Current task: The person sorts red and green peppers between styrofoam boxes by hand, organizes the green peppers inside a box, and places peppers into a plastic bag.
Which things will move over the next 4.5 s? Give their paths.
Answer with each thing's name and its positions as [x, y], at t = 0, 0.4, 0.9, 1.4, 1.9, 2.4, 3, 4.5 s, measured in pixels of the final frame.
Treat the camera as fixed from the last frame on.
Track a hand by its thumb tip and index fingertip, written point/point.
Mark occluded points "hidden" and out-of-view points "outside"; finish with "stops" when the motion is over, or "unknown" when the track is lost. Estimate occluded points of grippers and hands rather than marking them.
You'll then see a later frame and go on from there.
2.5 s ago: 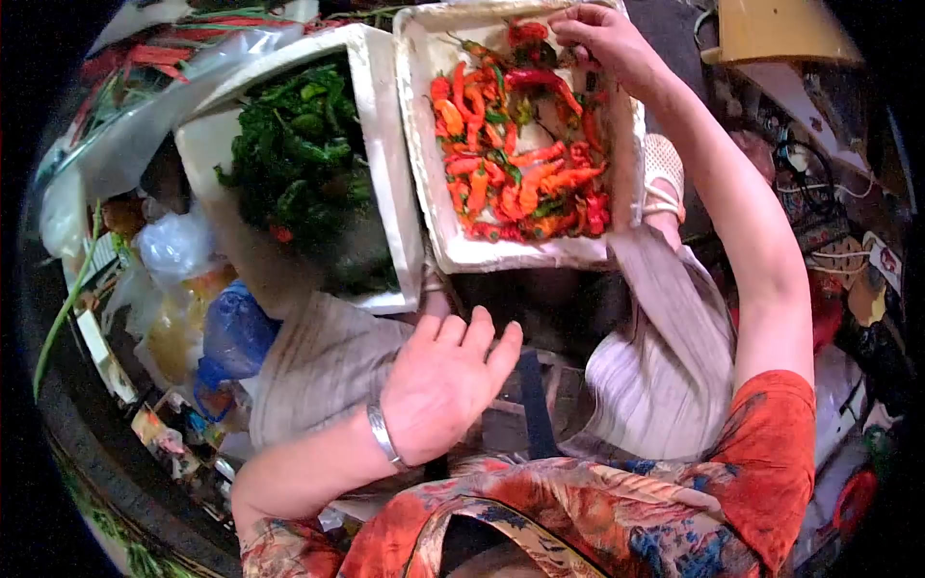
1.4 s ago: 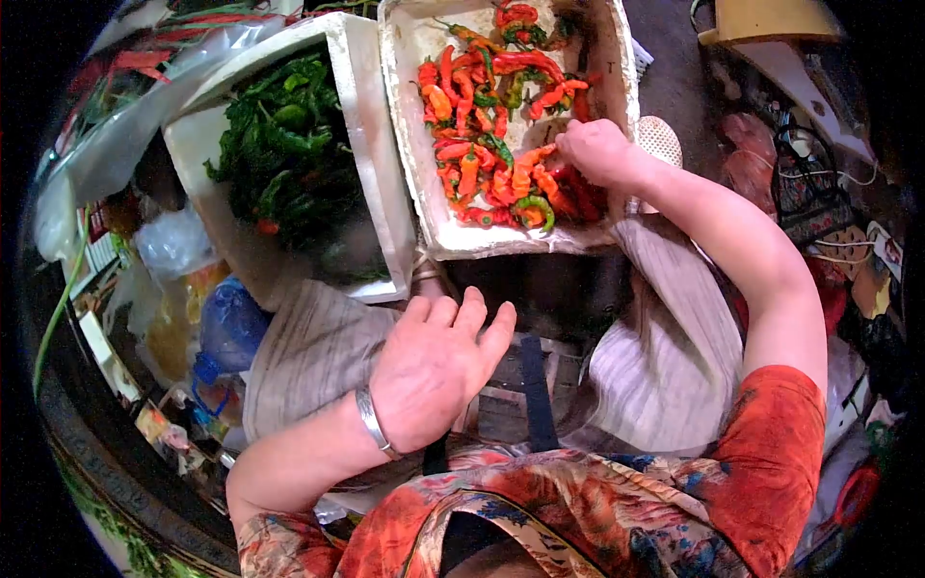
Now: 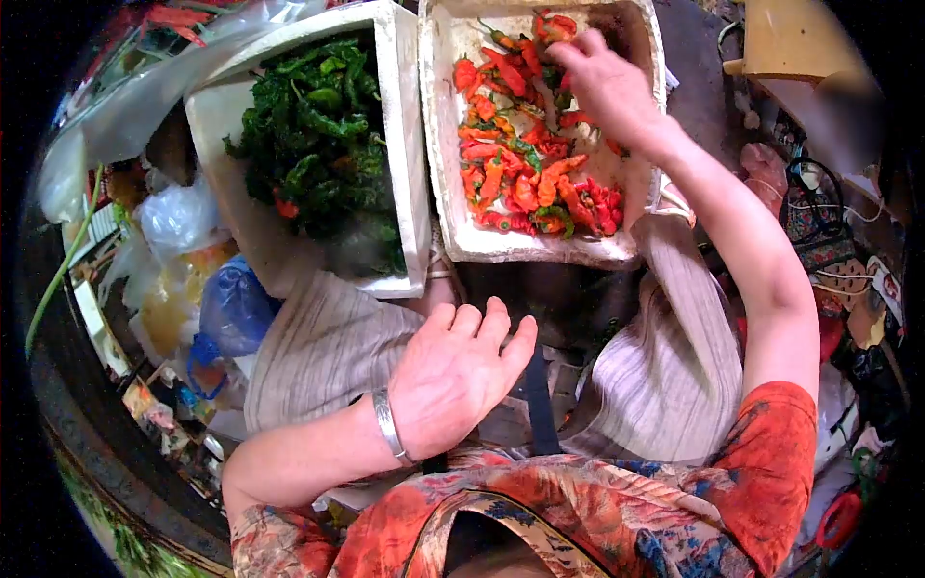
wrinkled orange-red pepper: [555, 175] [552, 161] [549, 148] [557, 71] [556, 85] [539, 70] stops
right hand: [581, 77]/[557, 48] [501, 173]/[478, 155] [579, 145]/[557, 120] [585, 84]/[580, 57] [586, 98]/[563, 59] [584, 86]/[569, 64] [540, 158]/[523, 119] [477, 5]/[481, 20]

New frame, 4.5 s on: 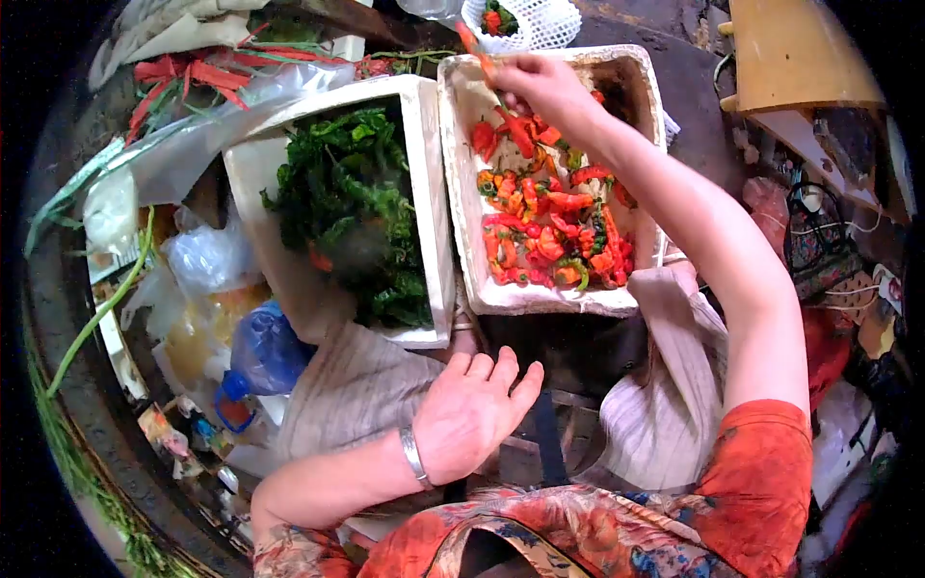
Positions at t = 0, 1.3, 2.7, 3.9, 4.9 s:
white styrofoam box of green peppers: [347, 210] [347, 210] [340, 236] [458, 391] [470, 399]
small curled orange-red pepper: [319, 260] [319, 260] [319, 260] [319, 260] [505, 250]
left hand: [501, 413]/[532, 364] [514, 407]/[540, 363] [448, 464]/[463, 434] [329, 407]/[315, 369] [411, 384]/[392, 353]
right hand: [490, 78]/[494, 91] [546, 208]/[516, 180] [416, 243]/[429, 214] [615, 292]/[627, 276] [468, 365]/[459, 344]

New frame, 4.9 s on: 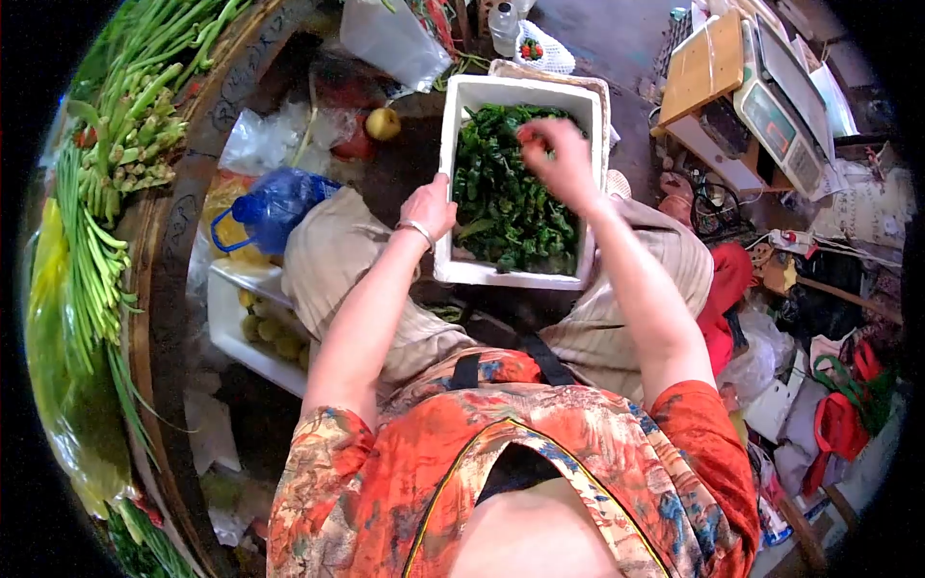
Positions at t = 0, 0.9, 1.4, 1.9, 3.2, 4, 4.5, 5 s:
white styrofoam box of green peppers: [519, 182] [524, 181] [538, 181] [541, 184] [539, 180] [529, 183] stops
long light green pepper: [476, 228] [480, 223] [483, 220] [474, 211] [487, 202] [500, 232] [500, 232] hidden
wrinkled green pepper: hidden hidden hidden [538, 172] [524, 140] hidden hidden hidden
left hand: [452, 204]/[443, 182] [484, 233]/[472, 214] [476, 237]/[464, 231] [480, 222]/[482, 230] [491, 222]/[488, 208] [452, 214]/[429, 181] [463, 220]/[430, 190] [460, 221]/[434, 191]
right hand: [529, 149]/[528, 136] [632, 102]/[630, 89] [585, 143]/[580, 135] [563, 175]/[560, 167] [547, 155]/[545, 150] [622, 106]/[621, 87] [526, 183]/[530, 131] [514, 264]/[500, 251]

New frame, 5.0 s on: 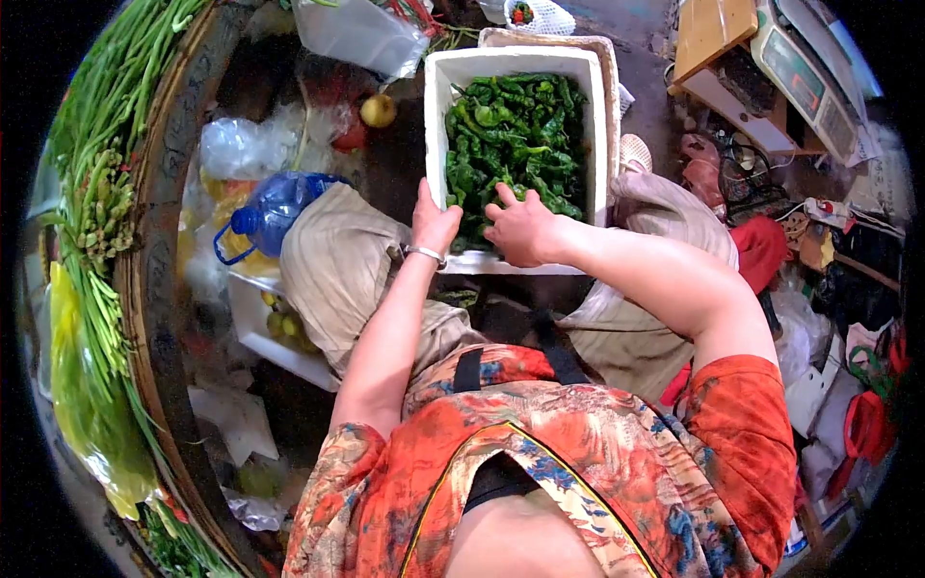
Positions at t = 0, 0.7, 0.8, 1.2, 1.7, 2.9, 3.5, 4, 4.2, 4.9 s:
left hand: [455, 207]/[427, 177] [456, 206]/[423, 177] [457, 208]/[424, 179] [455, 203]/[421, 170] [483, 206]/[492, 173] [453, 167]/[444, 146] [455, 189]/[407, 155] [448, 211]/[441, 201] stops
right hand: [513, 251]/[499, 236] [514, 192]/[510, 180] [505, 234]/[505, 226] [512, 281]/[512, 272] [516, 288]/[519, 279] [509, 287]/[515, 278] [510, 283]/[510, 273] [520, 251]/[509, 231] [524, 219]/[515, 198] [530, 205]/[515, 179]

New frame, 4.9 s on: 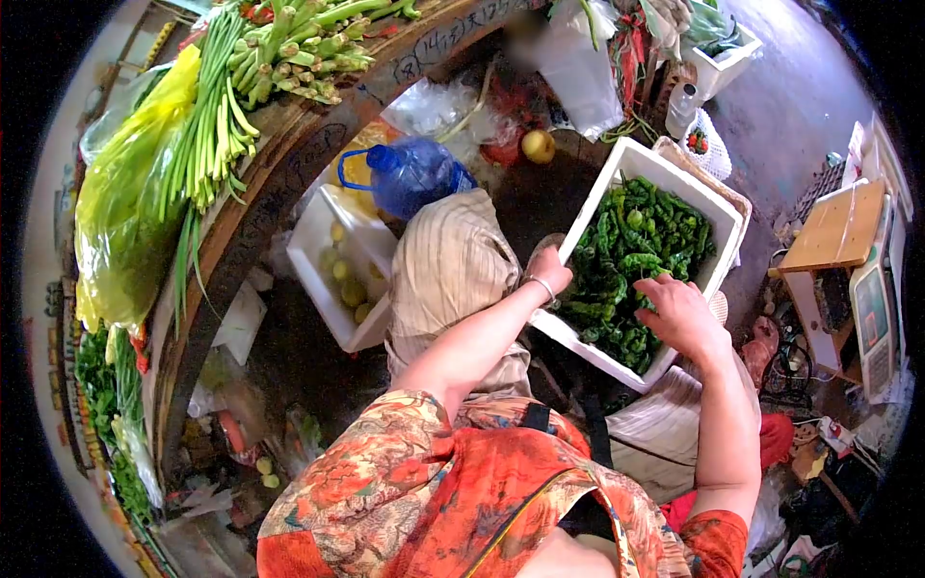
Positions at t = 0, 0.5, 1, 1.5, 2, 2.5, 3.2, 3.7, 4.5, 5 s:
left hand: [562, 268]/[559, 256] [561, 269]/[560, 256] [565, 265]/[565, 248] [562, 269]/[560, 260] [563, 266]/[561, 258] [563, 268]/[557, 259] [562, 269]/[559, 257] [572, 274]/[570, 265] [575, 280]/[570, 272] [567, 280]/[563, 273]
right hand: [645, 316]/[643, 287] [676, 291]/[682, 272] [699, 280]/[704, 258] [713, 277]/[718, 255] [720, 274]/[724, 255] [731, 261]/[747, 234] [704, 277]/[722, 270] [725, 271]/[730, 263] [717, 282]/[731, 275] [718, 283]/[725, 277]

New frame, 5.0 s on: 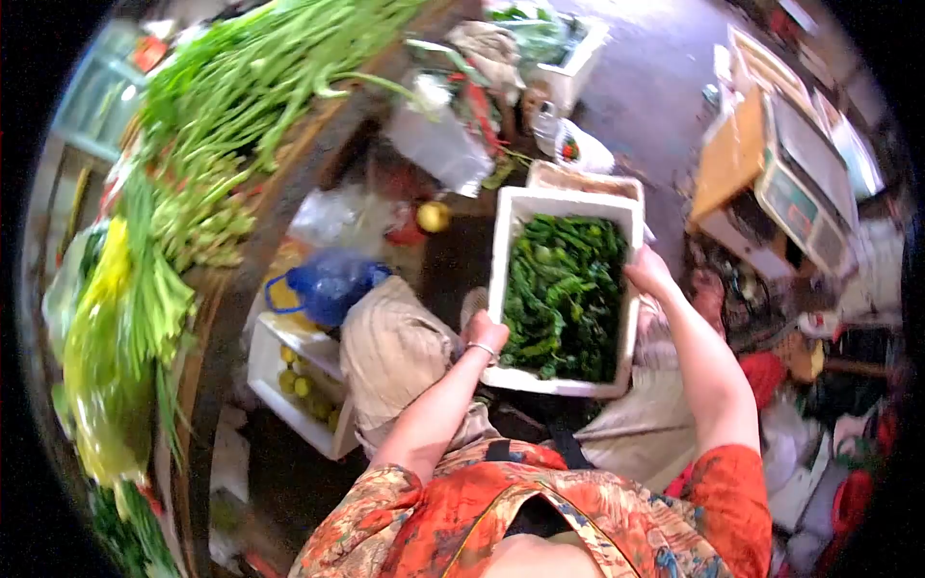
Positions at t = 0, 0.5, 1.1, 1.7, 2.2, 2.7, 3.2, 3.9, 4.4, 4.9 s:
right hand: [629, 268]/[635, 259] [632, 272]/[635, 266] [632, 270]/[639, 260] [634, 270]/[636, 266] [633, 270]/[639, 261] [632, 269]/[639, 261] [612, 249]/[610, 233] [608, 235]/[608, 230] [607, 235]/[612, 231] [602, 246]/[611, 242]

